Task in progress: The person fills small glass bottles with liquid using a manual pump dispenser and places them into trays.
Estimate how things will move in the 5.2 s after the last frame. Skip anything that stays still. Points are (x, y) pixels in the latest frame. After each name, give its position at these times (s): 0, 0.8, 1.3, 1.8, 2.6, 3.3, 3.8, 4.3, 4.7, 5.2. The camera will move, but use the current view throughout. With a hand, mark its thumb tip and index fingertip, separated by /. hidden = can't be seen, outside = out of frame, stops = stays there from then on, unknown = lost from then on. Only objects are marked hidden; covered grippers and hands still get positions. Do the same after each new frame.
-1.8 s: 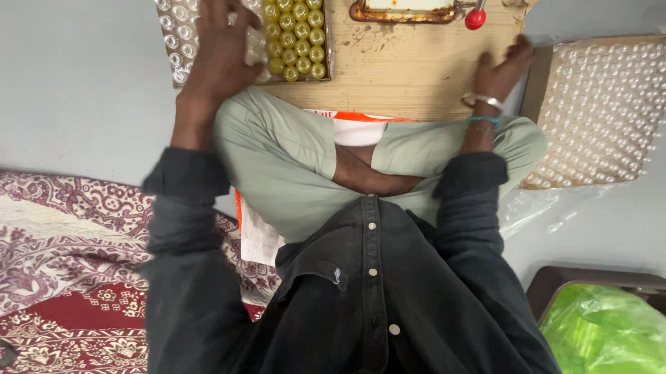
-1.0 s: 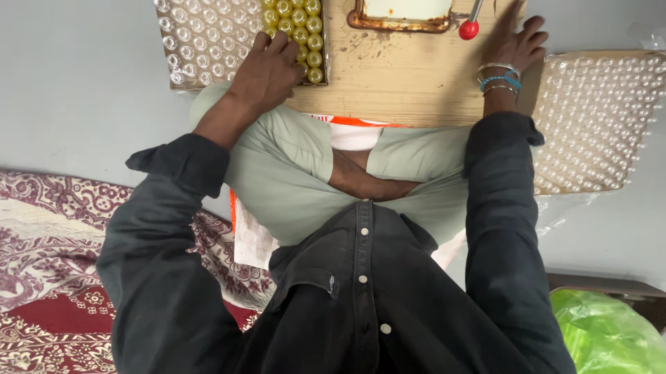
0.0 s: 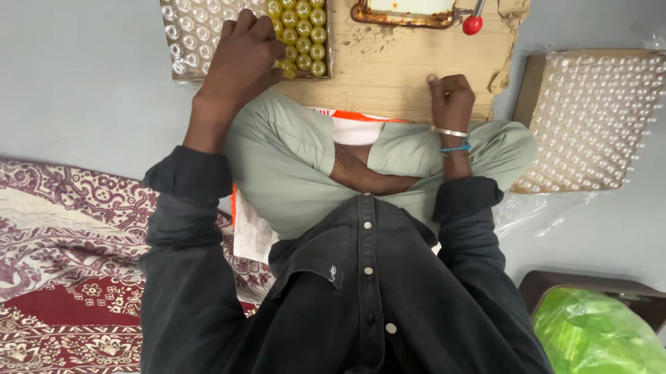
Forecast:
small glass bottle: hidden hidden hidden hidden (420, 59) (436, 5) (436, 3) outside stops
left hand: (278, 74)/(277, 59) (290, 69)/(289, 67) (252, 75)/(251, 66) (261, 58)/(261, 58) (426, 65)/(425, 49) (437, 26)/outside (438, 20)/outside (443, 4)/outside outside (446, 6)/outside
right hand: (431, 78)/(437, 90) (413, 90)/(422, 93) (411, 98)/(428, 78) (409, 103)/(427, 76) (401, 81)/(452, 35) (482, 14)/outside (463, 15)/outside unknown

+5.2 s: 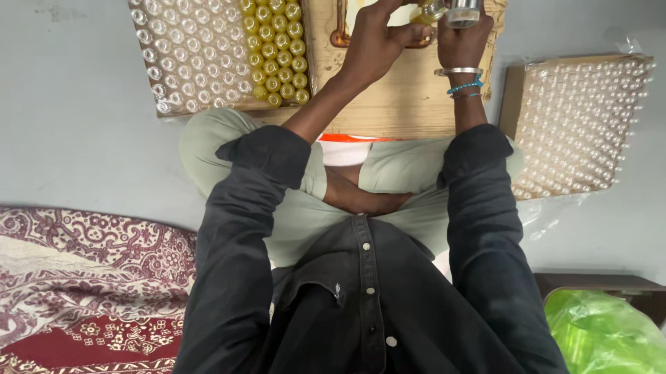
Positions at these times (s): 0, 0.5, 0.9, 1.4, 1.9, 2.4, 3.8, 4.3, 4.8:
small glass bottle: (427, 14) (426, 13) (426, 12) (427, 12) (426, 13) (417, 17) (255, 100) (244, 99) (244, 99)
left hand: (426, 26)/outside (423, 25)/outside (425, 26)/outside (423, 29)/outside (421, 29)/outside (411, 34)/outside (246, 94)/(249, 77) (240, 94)/(246, 79) (247, 70)/(240, 66)
right hand: (444, 13)/(455, 11) (443, 12)/(470, 10) (441, 10)/(464, 11) (443, 16)/(457, 8) (440, 13)/(456, 7) (444, 69)/(471, 55) (429, 84)/(444, 73) (427, 87)/(441, 74) (426, 87)/(437, 72)

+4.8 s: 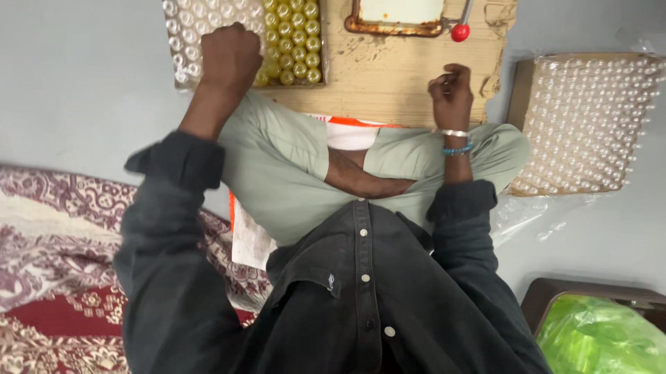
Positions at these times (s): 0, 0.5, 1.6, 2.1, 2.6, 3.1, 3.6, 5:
pump lever with red knob: (460, 32) (460, 32) hidden hidden hidden hidden hidden (439, 30)
small glass bottle: hidden (404, 29) outside outside outside outside outside (409, 4)
left hand: (257, 55)/(250, 51) (401, 43)/(394, 23) (423, 14)/outside (416, 4)/outside (419, 10)/outside (421, 10)/outside (418, 14)/outside (404, 25)/outside
right hand: (433, 82)/(445, 68) (387, 55)/(416, 10) unknown

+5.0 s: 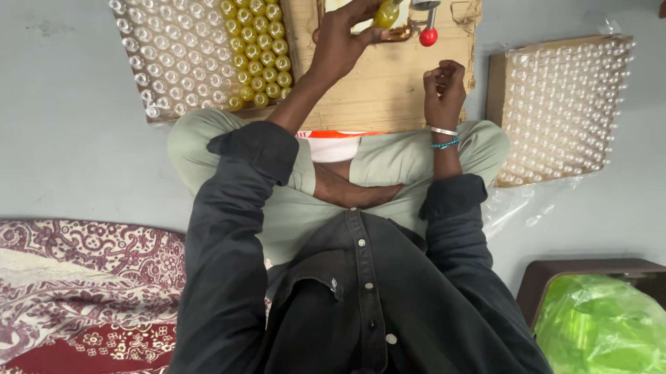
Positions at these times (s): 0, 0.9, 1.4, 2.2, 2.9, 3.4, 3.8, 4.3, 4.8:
pump lever with red knob: (428, 36) (428, 36) (428, 36) (428, 36) (428, 36) (428, 36) (417, 10) outside (428, 7)
small glass bottle: (388, 12) (235, 65) hidden hidden (223, 83) stops
small glass bottle: hidden hidden hidden hidden (361, 50) (364, 17) (369, 14) (374, 8) outside
left hand: (385, 32)/outside (240, 77)/(230, 49) (232, 80)/(234, 70) (227, 63)/(224, 62) (355, 55)/(344, 33) (376, 29)/(368, 1) (380, 28)/outside (385, 20)/outside (377, 13)/outside
right hand: (428, 72)/(442, 63) (418, 75)/(429, 66) (413, 82)/(423, 71) (411, 84)/(421, 71) (351, 74)/(362, 42) (411, 13)/outside (406, 10)/outside outside (413, 12)/(421, 9)

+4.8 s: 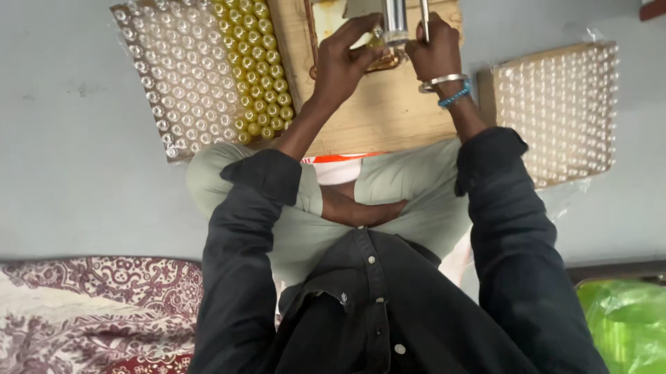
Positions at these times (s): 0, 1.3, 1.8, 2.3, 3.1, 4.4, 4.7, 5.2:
pump lever with red knob: (428, 42) hidden hidden hidden hidden (420, 66) stops
small glass bottle: (375, 39) (380, 49) (381, 46) (380, 47) (382, 47) (375, 61) (363, 80) (246, 87)
left hand: (379, 54)/(379, 19) (386, 63)/(382, 27) (387, 62)/(382, 29) (388, 64)/(381, 31) (386, 65)/(382, 32) (377, 74)/(378, 48) (365, 90)/(365, 63) (252, 97)/(241, 78)
right hand: (414, 46)/(422, 43) (404, 36)/(412, 27) (404, 33)/(413, 23) (403, 32)/(413, 26) (400, 30)/(410, 22) (418, 88)/(430, 83) (416, 92)/(426, 89) (408, 96)/(417, 93)

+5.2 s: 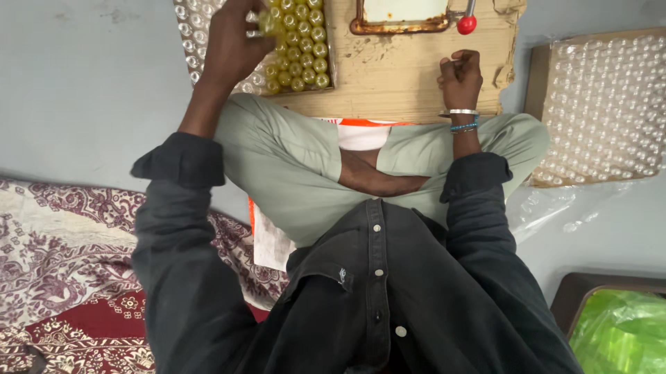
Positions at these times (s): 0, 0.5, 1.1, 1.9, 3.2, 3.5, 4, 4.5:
pump lever with red knob: (466, 24) (466, 24) (466, 24) (466, 24) hidden hidden hidden outside
small glass bottle: (271, 22) (267, 53) stops
small glass bottle: hidden hidden hidden (403, 44) outside outside outside outside
left hand: (276, 37)/(266, 13) (260, 65)/(266, 42) (259, 49)/(268, 35) (392, 39)/(398, 29) (426, 0)/outside outside outside outside
right hand: (444, 60)/(455, 58) (439, 65)/(448, 64) (436, 70)/(444, 64) (388, 63)/(402, 32) (448, 10)/(460, 0) outside outside outside

